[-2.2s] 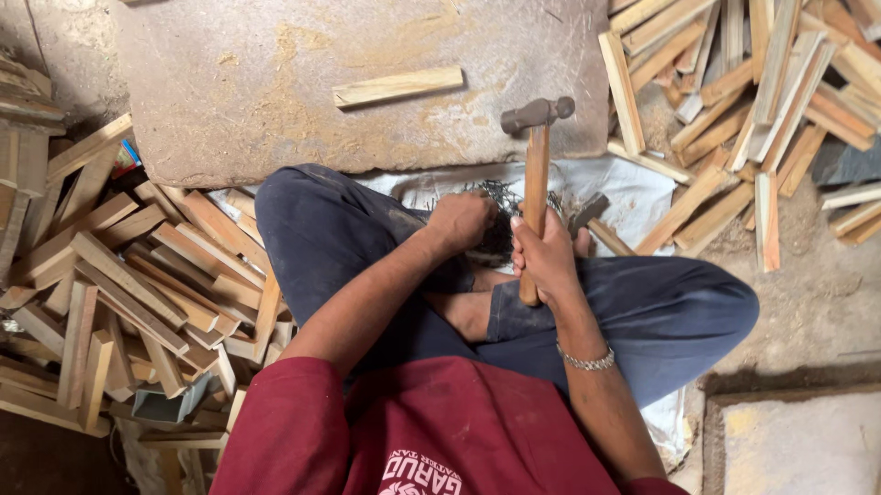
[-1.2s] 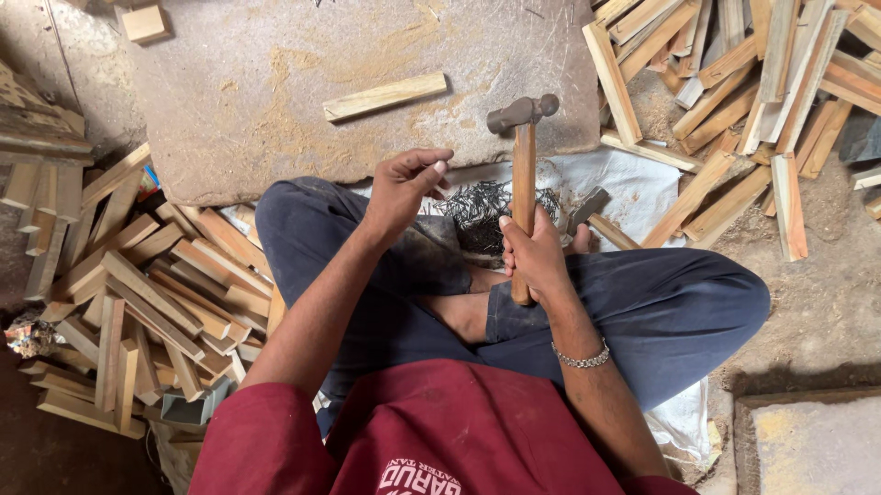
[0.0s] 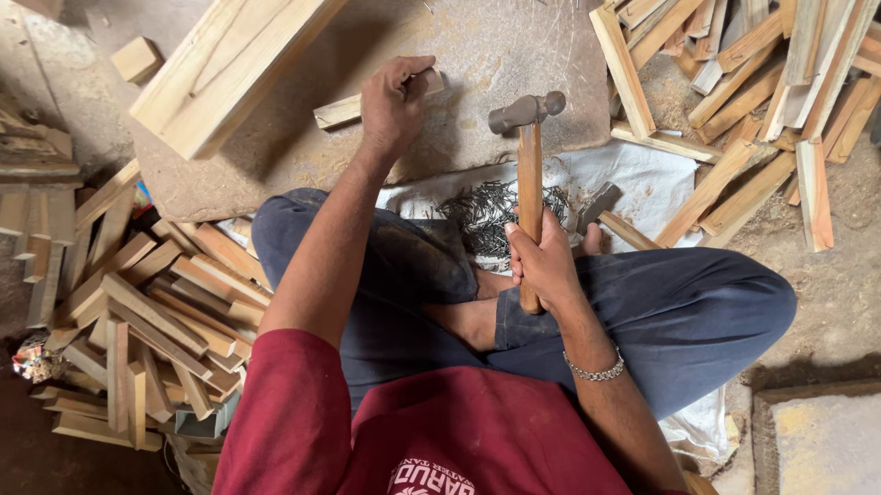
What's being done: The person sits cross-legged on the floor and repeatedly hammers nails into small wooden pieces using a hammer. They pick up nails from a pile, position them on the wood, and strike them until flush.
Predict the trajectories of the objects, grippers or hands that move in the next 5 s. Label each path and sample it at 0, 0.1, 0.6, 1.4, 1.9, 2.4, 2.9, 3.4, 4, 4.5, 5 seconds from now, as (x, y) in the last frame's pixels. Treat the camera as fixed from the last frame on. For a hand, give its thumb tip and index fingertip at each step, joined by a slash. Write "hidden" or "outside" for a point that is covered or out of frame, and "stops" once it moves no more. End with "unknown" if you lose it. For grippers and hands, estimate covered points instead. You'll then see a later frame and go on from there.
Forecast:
ball-peen hammer with wooden handle: (530, 179) (530, 180) (532, 180) (487, 92) (482, 118) (514, 198) (506, 199) (514, 188) (518, 190) (514, 192) (519, 200)
short pale wooden strip: (372, 102) (372, 102) (372, 102) (369, 103) (374, 102) (385, 95) outside (713, 51) stops
short wooden strip with gray face: hidden hidden hidden hidden hidden hidden hidden hidden hidden (227, 208) (403, 108)
left hand: (422, 74)/(430, 68) (422, 72)/(431, 68) (434, 74)/(436, 68) (451, 81)/(408, 25) (426, 82)/(396, 26) (411, 87)/(403, 31) (579, 52)/outside (308, 193)/(292, 172) (185, 313)/(160, 324) (216, 239)/(234, 227) (389, 115)/(391, 118)
right hand: (507, 227)/(514, 214) (508, 228)/(514, 215) (509, 230)/(516, 218) (485, 169)/(508, 140) (479, 182)/(501, 167) (502, 228)/(496, 228) (491, 227)/(491, 234) (502, 217)/(498, 220) (507, 217)/(502, 216) (504, 219)/(499, 218) (509, 227)/(501, 226)

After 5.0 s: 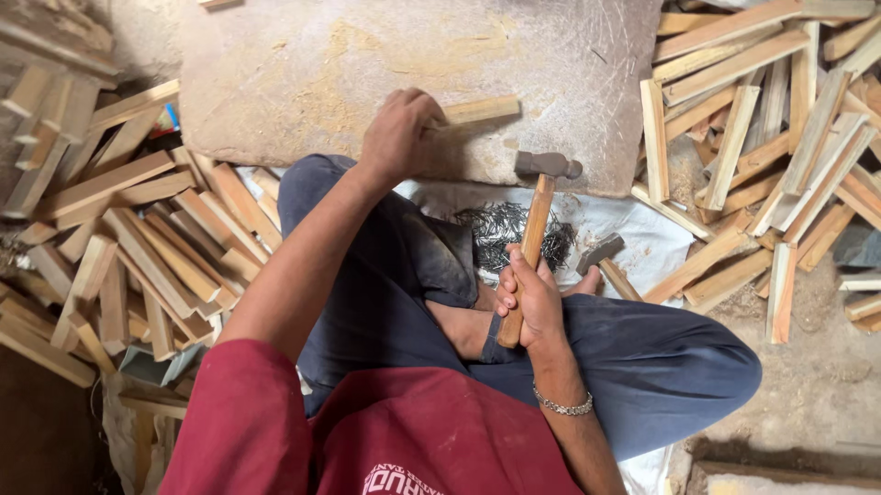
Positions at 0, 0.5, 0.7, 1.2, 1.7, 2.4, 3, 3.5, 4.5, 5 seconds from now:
ball-peen hammer with wooden handle: (534, 230) (536, 230) (537, 231) (544, 225) (545, 223) (536, 228) (528, 237) (532, 235) (617, 144) (534, 227)
short wooden strip with gray face: (461, 114) (443, 85) (439, 77) (429, 89) stops
left hand: (437, 118)/(437, 122) (409, 87)/(392, 82) (436, 92)/(424, 75) (456, 122)/(457, 98) (515, 236)/(512, 234) (488, 171)/(489, 171) (475, 90)/(479, 86) (488, 95)/(490, 90) (474, 103)/(466, 42) (483, 99)/(476, 47)
right hand: (519, 252)/(510, 249) (519, 253)/(510, 251) (520, 253)/(512, 252) (529, 249)/(520, 246) (533, 248)/(522, 244) (519, 252)/(512, 249) (508, 262)/(503, 259) (508, 261)/(506, 259) (543, 185)/(568, 163) (511, 257)/(517, 258)

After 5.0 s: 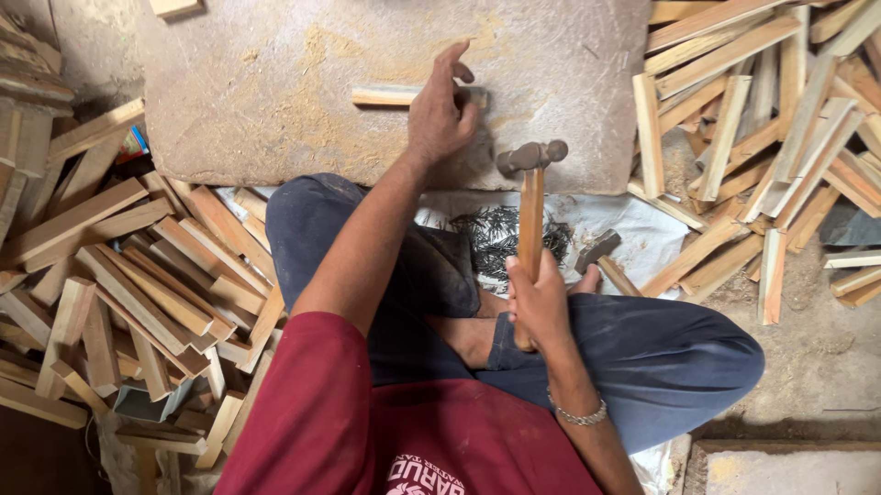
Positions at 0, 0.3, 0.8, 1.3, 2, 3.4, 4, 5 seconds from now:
ball-peen hammer with wooden handle: (530, 227) (530, 225) (528, 224) (530, 226) (532, 220) (537, 217) (521, 233) (553, 174)
short wooden strip with gray face: (417, 96) (413, 91) (425, 107) (442, 102) (435, 100) stops
left hand: (470, 96)/(461, 44) (455, 92)/(474, 54) (389, 75)/(355, 76) (452, 107)/(445, 87) (492, 236)/(494, 227) (506, 196)/(508, 187) (485, 96)/(493, 86) (494, 102)/(493, 67)
right hand: (510, 259)/(515, 258) (511, 251)/(506, 247) (510, 248)/(506, 250) (513, 248)/(507, 245) (516, 240)/(510, 241) (519, 239)/(515, 236) (502, 257)/(497, 253) (525, 229)/(537, 226)

